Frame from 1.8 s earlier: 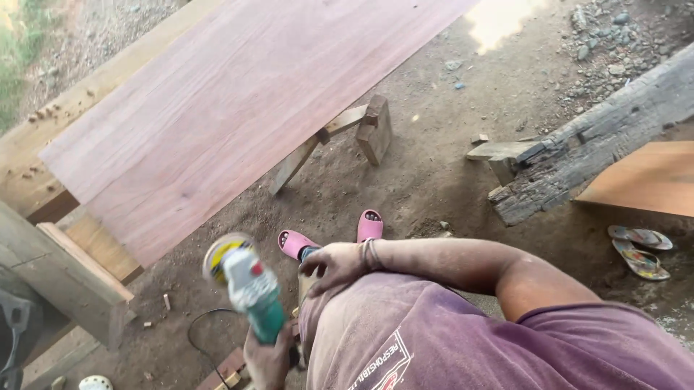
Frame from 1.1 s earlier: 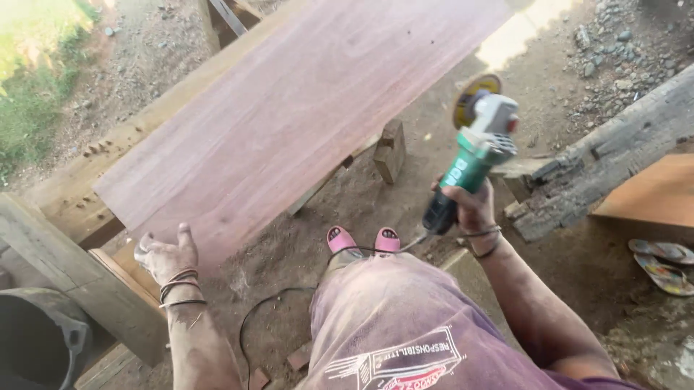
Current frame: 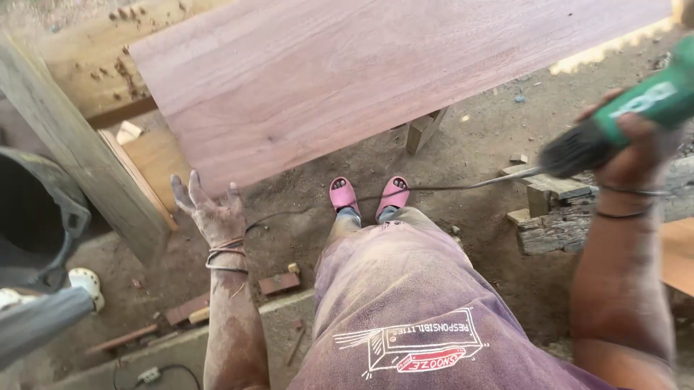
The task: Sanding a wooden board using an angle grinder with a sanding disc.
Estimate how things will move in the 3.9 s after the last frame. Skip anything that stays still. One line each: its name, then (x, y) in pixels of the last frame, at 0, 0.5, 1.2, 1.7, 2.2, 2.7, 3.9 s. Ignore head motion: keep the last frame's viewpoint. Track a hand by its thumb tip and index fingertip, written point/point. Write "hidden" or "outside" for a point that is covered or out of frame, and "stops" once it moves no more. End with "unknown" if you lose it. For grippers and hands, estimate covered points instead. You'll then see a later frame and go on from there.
green angle grinder with sanding disc: (640, 110) outside (647, 202) (622, 145) (520, 128) (464, 174) (308, 176)
left hand: (237, 185)/(194, 173) (445, 223)/(435, 179) (392, 162)/(389, 122) (338, 153)/(366, 125) (390, 194)/(389, 172) (386, 235)/(370, 211) (321, 257)/(287, 196)
right hand: (628, 119)/(640, 92) outside (630, 211)/(613, 197) (607, 167)/(594, 143) (525, 135)/(504, 112) (457, 169)/(451, 157) (296, 199)/(312, 170)

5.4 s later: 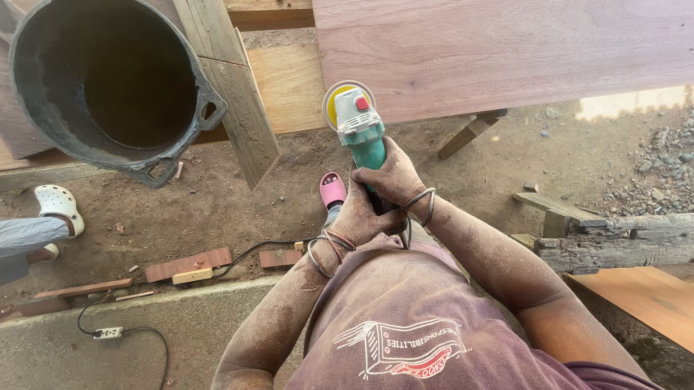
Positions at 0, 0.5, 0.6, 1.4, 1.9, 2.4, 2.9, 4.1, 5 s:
green angle grinder with sanding disc: (363, 141) (364, 141) (364, 140) (384, 138) (404, 136) (437, 132) (483, 127) (514, 117) (362, 141)
left hand: (404, 215)/(372, 175) (404, 214)/(372, 174) (404, 214)/(373, 174) (419, 211)/(386, 170) (438, 209)/(407, 166) (464, 207)/(429, 152) (499, 204)/(469, 153) (524, 198)/(494, 141) (405, 212)/(370, 172)
right hand: (354, 174)/(367, 145) (355, 174)/(368, 146) (355, 173)/(368, 145) (373, 169)/(387, 142) (393, 166)/(406, 140) (422, 161)/(434, 139) (464, 153)/(475, 135) (494, 142)/(504, 125) (355, 172)/(368, 142)

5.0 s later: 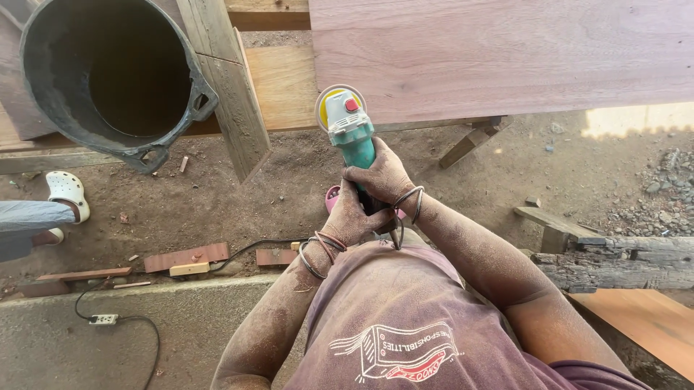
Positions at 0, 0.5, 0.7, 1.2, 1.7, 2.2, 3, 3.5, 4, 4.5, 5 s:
green angle grinder with sanding disc: (355, 142) (370, 142) (381, 143) (415, 142) (448, 143) (487, 137) (541, 135) (434, 130) (353, 144) (372, 148) (354, 146)
left hand: (393, 215)/(362, 173) (407, 215)/(377, 173) (414, 215)/(387, 173) (443, 217)/(414, 169) (470, 218)/(442, 167) (500, 216)/(472, 165) (539, 211)/(513, 156) (458, 209)/(435, 156) (395, 215)/(362, 173) (405, 219)/(376, 172) (390, 219)/(363, 178)
right hand: (345, 172)/(361, 144) (360, 171)/(375, 146) (370, 171)/(385, 147) (401, 170)/(416, 149) (433, 169)/(445, 151) (471, 160)/(483, 147) (518, 153)/(526, 141) (420, 156)/(433, 137) (346, 175)/(362, 141) (360, 175)/(376, 150) (344, 174)/(360, 147)

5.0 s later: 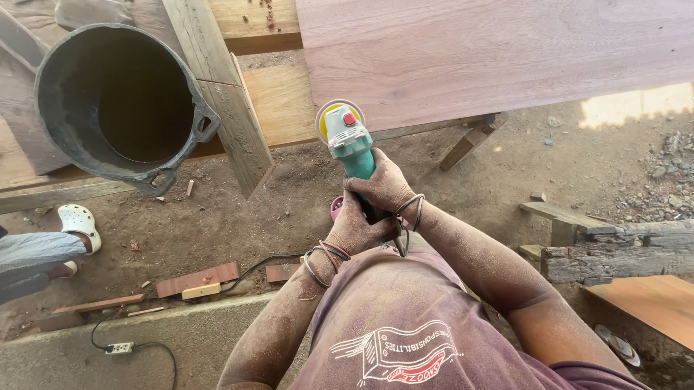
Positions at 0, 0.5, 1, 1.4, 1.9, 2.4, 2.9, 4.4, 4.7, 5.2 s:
green angle grinder with sanding disc: (355, 154) (373, 153) (412, 152) (441, 148) (481, 139) (519, 131) (562, 125) (358, 132) (368, 132) (353, 134)
left hand: (395, 222)/(366, 185) (410, 223)/(382, 184) (447, 221)/(417, 181) (475, 218)/(444, 177) (513, 210)/(479, 164) (545, 204)/(514, 157) (577, 198)/(539, 148) (399, 198)/(367, 160) (405, 200)/(373, 160) (396, 200)/(363, 162)
right hand: (346, 182)/(360, 154) (364, 182)/(379, 157) (402, 180)/(415, 154) (432, 176)/(443, 152) (469, 165)/(479, 147) (505, 155)/(513, 142) (546, 144)/(550, 132) (350, 159)/(363, 136) (358, 159)/(373, 137) (345, 163)/(361, 140)

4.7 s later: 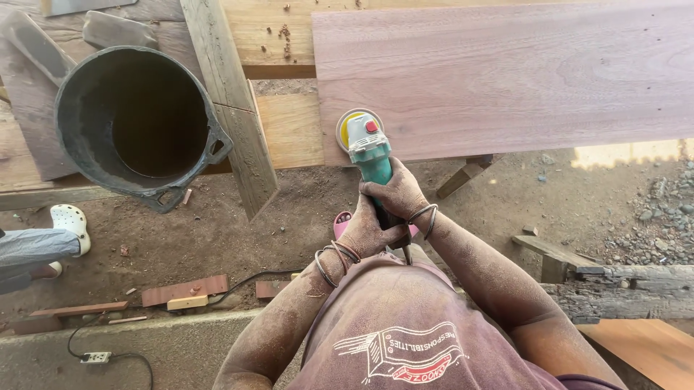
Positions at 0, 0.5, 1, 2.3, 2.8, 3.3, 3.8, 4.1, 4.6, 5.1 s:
green angle grinder with sanding disc: (373, 161) (358, 162) (380, 163) (455, 162) (483, 159) (509, 156) (536, 154) (552, 155) (577, 150) (445, 130)
left hand: (404, 230)/(376, 187) (396, 229)/(366, 189) (414, 231)/(385, 190) (480, 233)/(453, 183) (505, 230)/(477, 179) (523, 230)/(500, 179) (547, 226)/(524, 176) (561, 225)/(537, 174) (571, 221)/(550, 167) (473, 202)/(444, 154)
right hand: (362, 187)/(377, 166) (348, 189)/(365, 167) (369, 189)/(384, 168) (440, 185)/(454, 169) (468, 181)/(479, 168) (496, 175)/(504, 165) (523, 171)/(529, 163) (536, 171)/(543, 164) (559, 164)/(564, 154) (432, 153)/(441, 138)

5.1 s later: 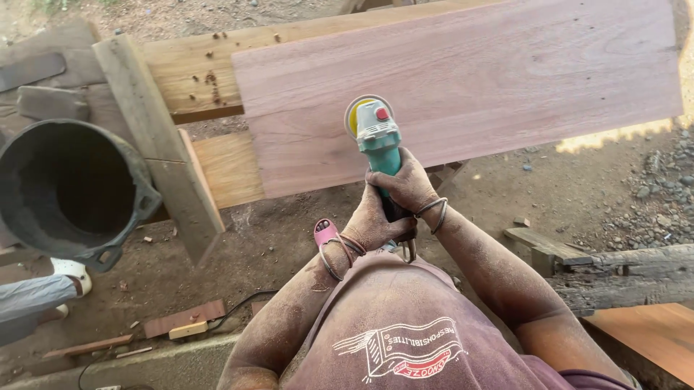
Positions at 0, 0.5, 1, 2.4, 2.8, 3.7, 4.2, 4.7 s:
green angle grinder with sanding disc: (381, 151) (313, 163) (298, 171) (342, 169) (363, 164) (420, 153) (456, 146) (491, 141)
left hand: (413, 222)/(385, 174) (351, 230)/(325, 190) (339, 236)/(311, 196) (380, 234)/(351, 195) (399, 229)/(371, 189) (453, 220)/(422, 177) (481, 217)/(454, 169) (514, 209)/(485, 166)
right hand: (371, 175)/(383, 156) (304, 191)/(321, 165) (291, 199)/(309, 173) (333, 195)/(351, 169) (354, 190)/(370, 167) (408, 177)/(421, 156) (442, 169)/(454, 152) (476, 160)/(486, 148)

